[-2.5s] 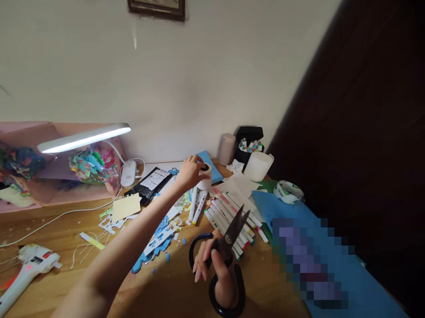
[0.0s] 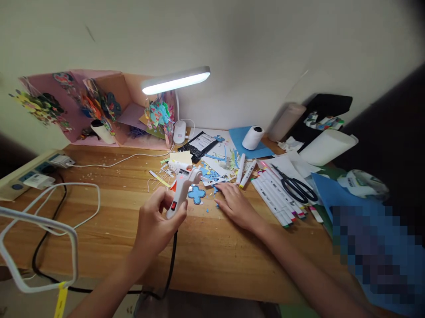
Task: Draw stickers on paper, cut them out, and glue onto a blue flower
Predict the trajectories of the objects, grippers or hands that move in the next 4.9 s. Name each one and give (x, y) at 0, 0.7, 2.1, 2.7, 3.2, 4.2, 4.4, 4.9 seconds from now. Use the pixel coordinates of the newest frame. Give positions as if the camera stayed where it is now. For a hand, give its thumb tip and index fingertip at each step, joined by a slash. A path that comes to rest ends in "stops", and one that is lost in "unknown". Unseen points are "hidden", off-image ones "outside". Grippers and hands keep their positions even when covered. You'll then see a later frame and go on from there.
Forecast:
white hot glue gun: (182, 187) (247, 192) (240, 213) (239, 211) (238, 215) (244, 211) (248, 207) (254, 204)
blue paper flower: (197, 194) (197, 193) (204, 209) (204, 209) (204, 210) (205, 211) (205, 217) (207, 216)
left hand: (183, 202)/(172, 212) (209, 196)/(201, 196) (191, 186)/(189, 190) (199, 203)/(198, 201) (198, 203)/(199, 203) (203, 208)/(200, 204) (203, 209)/(196, 211) (206, 221)/(206, 208)
right hand: (217, 199)/(214, 187) (241, 195)/(232, 196) (236, 226)/(235, 240) (234, 221)/(236, 235) (233, 225)/(235, 235) (239, 220)/(238, 230) (244, 216)/(241, 222) (249, 214)/(245, 221)

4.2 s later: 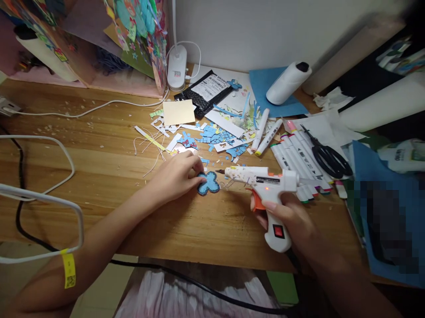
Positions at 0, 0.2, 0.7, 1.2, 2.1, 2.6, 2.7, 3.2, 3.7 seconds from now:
white hot glue gun: (270, 190) (279, 186) (290, 184) (292, 185) (311, 182) (307, 183) (306, 182) (306, 183) (302, 184)
blue paper flower: (209, 183) (208, 189) (211, 189) (211, 188) (212, 158) (212, 148) (212, 148) (214, 160) (216, 177)
left hand: (206, 179)/(202, 174) (205, 179)/(197, 181) (210, 194)/(210, 179) (208, 176)/(212, 178) (206, 160)/(205, 153) (210, 158)/(203, 156) (210, 159)/(204, 156) (207, 156)/(207, 156) (215, 165)/(212, 164)
right hand: (257, 199)/(253, 210) (267, 197)/(259, 201) (277, 195)/(267, 201) (278, 197)/(266, 202) (298, 198)/(275, 198) (294, 198)/(274, 198) (292, 197)/(271, 197) (290, 197)/(272, 198) (288, 197)/(268, 198)

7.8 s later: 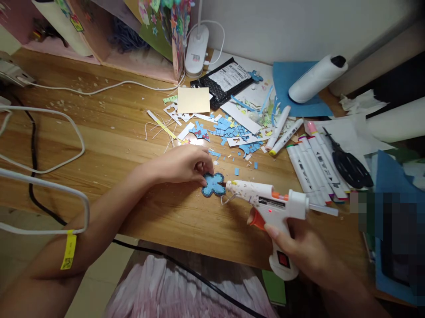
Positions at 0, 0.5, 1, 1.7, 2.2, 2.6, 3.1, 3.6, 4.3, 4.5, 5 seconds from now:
white hot glue gun: hidden (323, 210) (252, 196) (102, 129) (105, 127) stops
small yellow sticker: hidden hidden hidden hidden hidden (202, 159) (215, 178) (213, 183) stops
left hand: (207, 184)/(212, 176) (209, 185)/(214, 170) (229, 246)/(225, 225) (102, 149)/(92, 137) (182, 143)/(179, 145) (199, 158)/(197, 158) (213, 183)/(211, 182) (214, 202)/(207, 178) stops

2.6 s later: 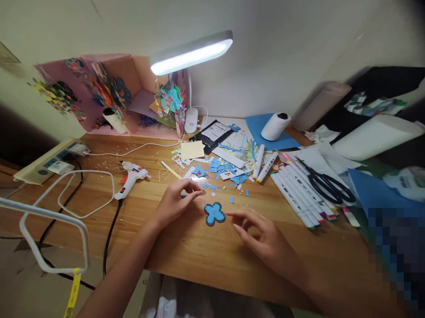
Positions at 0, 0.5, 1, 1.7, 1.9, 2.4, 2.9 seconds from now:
small yellow sticker: (203, 192) (215, 207) (215, 211) stops
left hand: (200, 191)/(199, 192) (212, 210)/(211, 210) (216, 228)/(209, 207) stops
right hand: (238, 225)/(227, 218) (218, 208)/(219, 210) (216, 211)/(220, 212) (218, 211)/(223, 214) (218, 210)/(223, 214) (221, 213)/(215, 209) (220, 224)/(215, 214)

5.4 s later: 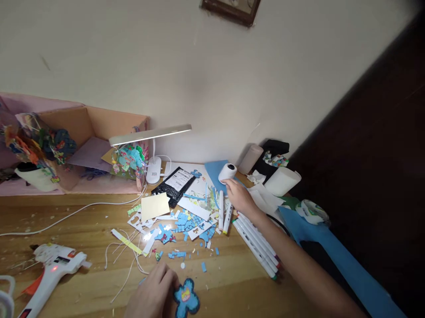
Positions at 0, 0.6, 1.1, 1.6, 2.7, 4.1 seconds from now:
blue paper flower: (186, 298) (183, 290) (182, 290) (187, 287) stops
wide white paper strip: (195, 208) (195, 208) (195, 208) (195, 208) (207, 197) (194, 195)
left hand: (177, 317)/(178, 295) (189, 314)/(183, 295) (189, 316)/(181, 291) outside/(182, 291) (180, 285)/(173, 302) (148, 243)/(145, 247)
right hand: (226, 186)/(221, 182) (301, 263)/(317, 256) (278, 278)/(276, 260) (249, 291)/(240, 280) (220, 208)/(217, 204) (214, 238)/(211, 240)

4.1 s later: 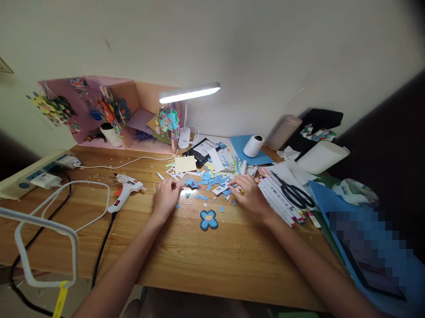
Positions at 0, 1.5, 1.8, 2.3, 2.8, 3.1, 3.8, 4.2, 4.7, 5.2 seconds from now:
white marker with red end: hidden hidden hidden (270, 185) (251, 206) (262, 208) (266, 205) stops
white marker cap: hidden hidden hidden (248, 197) (235, 222) (239, 226) (247, 239) stops
left hand: (179, 183)/(177, 186) (225, 211)/(218, 224) (223, 207)/(216, 220) (228, 207)/(230, 219) (242, 224)/(242, 236) (244, 226)/(238, 244) (245, 241)/(240, 226) (245, 241)/(240, 233) stops
right hand: (231, 186)/(228, 188) (286, 198)/(288, 193) (280, 191)/(282, 191) (269, 182)/(268, 186) (240, 206)/(244, 211) (245, 206)/(254, 217) (238, 200)/(244, 204) (238, 200)/(247, 208) stops

